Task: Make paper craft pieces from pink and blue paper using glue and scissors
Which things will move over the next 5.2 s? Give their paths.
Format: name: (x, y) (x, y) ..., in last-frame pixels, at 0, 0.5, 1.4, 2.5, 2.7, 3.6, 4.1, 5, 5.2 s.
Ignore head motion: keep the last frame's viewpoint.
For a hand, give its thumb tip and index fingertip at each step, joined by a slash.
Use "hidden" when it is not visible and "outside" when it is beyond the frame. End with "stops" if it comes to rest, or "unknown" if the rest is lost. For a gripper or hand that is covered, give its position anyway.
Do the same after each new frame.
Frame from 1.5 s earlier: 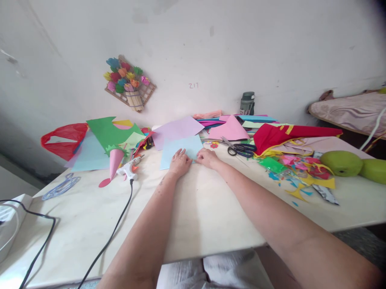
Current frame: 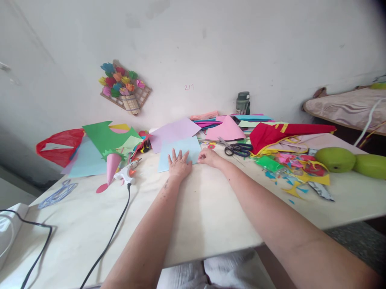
right hand: (198, 162)/(199, 160) (198, 162)/(200, 161) (202, 162)/(207, 162) (205, 165)/(208, 161) (205, 163)/(209, 163) (209, 156)/(210, 156) (197, 157)/(195, 157) (195, 164)/(195, 162) (194, 164)/(195, 163)

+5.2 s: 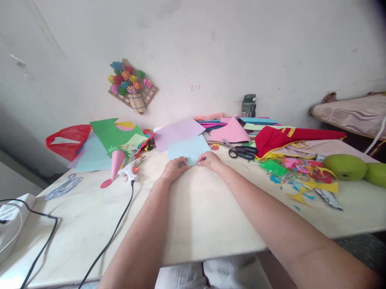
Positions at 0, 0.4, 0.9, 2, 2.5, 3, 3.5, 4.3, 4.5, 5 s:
left hand: (188, 167)/(187, 165) (187, 165)/(187, 164) (187, 165)/(184, 167) (182, 166)/(191, 163) (191, 168)/(198, 166) (191, 170)/(196, 168) (169, 166)/(171, 164) (171, 171)/(170, 170) stops
right hand: (198, 164)/(198, 163) (197, 163)/(199, 163) (194, 162)/(200, 162) (201, 161)/(203, 160) (207, 160)/(203, 158) (189, 154)/(187, 154) (188, 161)/(186, 159) (182, 168)/(183, 167) stops

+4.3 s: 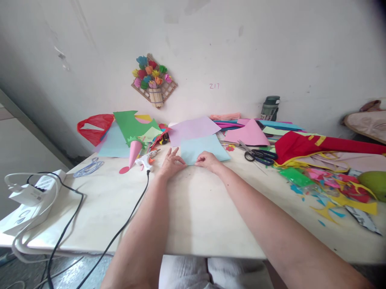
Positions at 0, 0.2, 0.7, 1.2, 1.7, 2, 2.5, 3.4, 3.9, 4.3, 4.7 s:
left hand: (184, 166)/(184, 165) (185, 166)/(183, 164) (184, 166)/(184, 166) (184, 166)/(182, 168) (185, 162)/(179, 154) (189, 162)/(183, 152) (188, 163)/(182, 154) (210, 167)/(204, 161) (214, 170)/(202, 161) (214, 169)/(200, 160) (204, 164)/(198, 155)
right hand: (195, 164)/(197, 164) (195, 165)/(196, 164) (194, 164)/(196, 164) (194, 163)/(197, 164) (191, 164)/(196, 163) (190, 163)/(196, 163) (197, 163)/(201, 161) (204, 161)/(208, 160) (206, 160)/(212, 148) (219, 157)/(221, 149) (217, 156)/(220, 149)

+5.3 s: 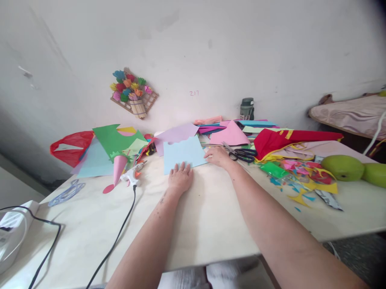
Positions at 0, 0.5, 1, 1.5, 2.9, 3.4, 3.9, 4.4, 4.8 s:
right hand: (208, 159)/(205, 158) (206, 161)/(205, 163) (205, 163)/(203, 162) (201, 163)/(202, 162) (203, 163)/(205, 163) (208, 163)/(212, 164) (208, 164)/(213, 164) (210, 164)/(214, 162) (209, 164)/(215, 160)

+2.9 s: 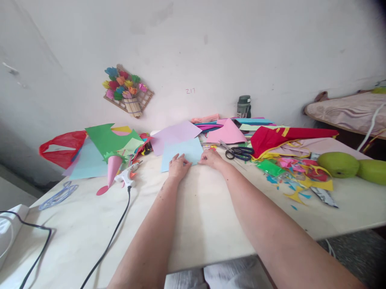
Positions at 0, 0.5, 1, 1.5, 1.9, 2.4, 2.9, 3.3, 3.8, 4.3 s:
left hand: (191, 163)/(189, 165) (191, 163)/(188, 166) (191, 164)/(187, 166) (191, 164)/(187, 162) (190, 164)/(193, 161) (194, 167)/(202, 164) (207, 168)/(207, 165) (196, 168)/(197, 166) (193, 169)/(196, 166) (180, 168)/(179, 168)
right hand: (199, 162)/(202, 162) (204, 162)/(209, 163) (205, 163)/(210, 163) (206, 163)/(210, 161) (206, 163)/(211, 158) (205, 162)/(211, 150) (205, 162)/(211, 150) (205, 162)/(212, 152) (196, 160)/(191, 156) (197, 163)/(192, 162)

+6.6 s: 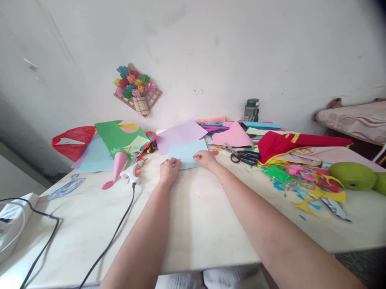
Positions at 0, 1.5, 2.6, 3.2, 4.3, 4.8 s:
left hand: (180, 160)/(181, 164) (185, 157)/(186, 157) (177, 153)/(178, 154) (170, 152)/(174, 154) (171, 153)/(171, 162) (174, 167)/(171, 167)
right hand: (195, 158)/(193, 157) (188, 157)/(186, 152) (185, 154)/(186, 156) (184, 155)/(181, 156) (187, 148)/(187, 156) (193, 168)/(191, 167)

